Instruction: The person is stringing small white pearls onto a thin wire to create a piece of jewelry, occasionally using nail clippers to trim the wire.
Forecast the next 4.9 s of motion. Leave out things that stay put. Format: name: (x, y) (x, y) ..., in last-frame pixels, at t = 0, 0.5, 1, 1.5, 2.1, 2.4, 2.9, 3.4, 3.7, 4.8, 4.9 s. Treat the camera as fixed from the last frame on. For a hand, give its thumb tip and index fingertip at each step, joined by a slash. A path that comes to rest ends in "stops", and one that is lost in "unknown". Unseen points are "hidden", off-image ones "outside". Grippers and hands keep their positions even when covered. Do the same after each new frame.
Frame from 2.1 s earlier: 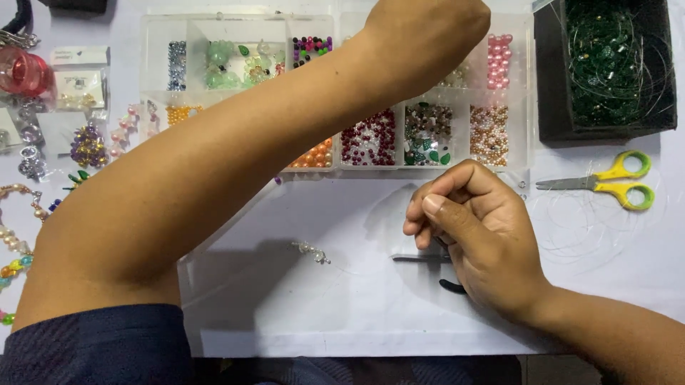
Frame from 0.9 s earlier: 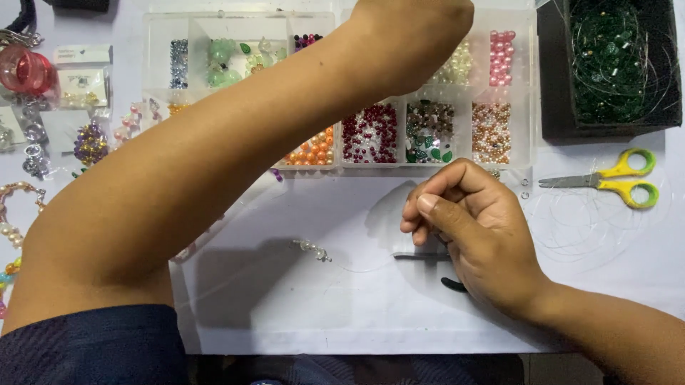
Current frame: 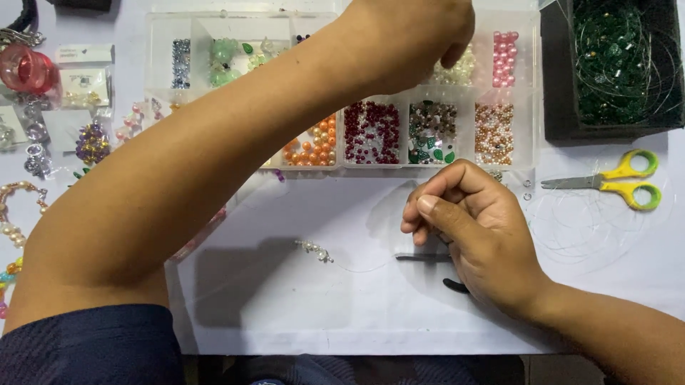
small white shaped pearl bead: hidden hidden hidden hidden hidden (403, 176) (410, 179) (416, 191) (418, 200) stops
left hand: (405, 42)/(436, 58) (425, 43)/(416, 55) (422, 32)/(417, 56) (391, 34)/(423, 56) (427, 137)/(418, 123) (400, 190)/(393, 174) (403, 194)/(395, 181) (412, 215)/(407, 194) (412, 205)/(407, 197) (408, 202)/(418, 193) (409, 204)/(415, 197)
right hand: (423, 201)/(426, 203) (421, 202)/(424, 204) (420, 201)/(423, 203) (420, 199)/(425, 201) (451, 184)/(455, 184) (429, 199)/(435, 201) (424, 207)/(436, 212) (422, 200)/(432, 202) (423, 196)/(432, 194) (415, 200)/(422, 194) (413, 201)/(423, 196)

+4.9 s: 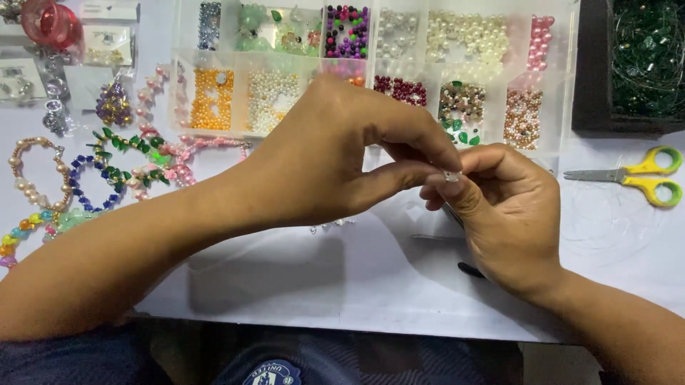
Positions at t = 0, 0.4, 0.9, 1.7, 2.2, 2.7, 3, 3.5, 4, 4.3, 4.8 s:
thin clear wire strung with small pearls: (334, 224) (336, 226) (337, 225) (340, 222) (342, 220) (339, 217) (336, 216) (349, 215) (354, 217) hidden hidden
small white shaped pearl bead: (452, 176) (453, 179) (418, 194) (365, 218) stops
small round white pearl: hidden hidden hidden hidden hidden hidden (411, 161) (408, 176) (409, 179) (414, 191) (422, 199)
left hand: (448, 177)/(457, 169) (443, 177)/(455, 174) (454, 165)/(447, 165) (418, 22)/(443, 23) outside/(453, 26) unknown
right hand: (442, 181)/(451, 177) (453, 182)/(452, 177) (474, 184)/(462, 160) (464, 216)/(463, 210) (452, 204)/(453, 201) (498, 173)/(499, 171) (450, 190)/(451, 184) (444, 198)/(448, 203) (433, 197)/(438, 202) (425, 201)/(430, 202) (426, 204)/(428, 201)

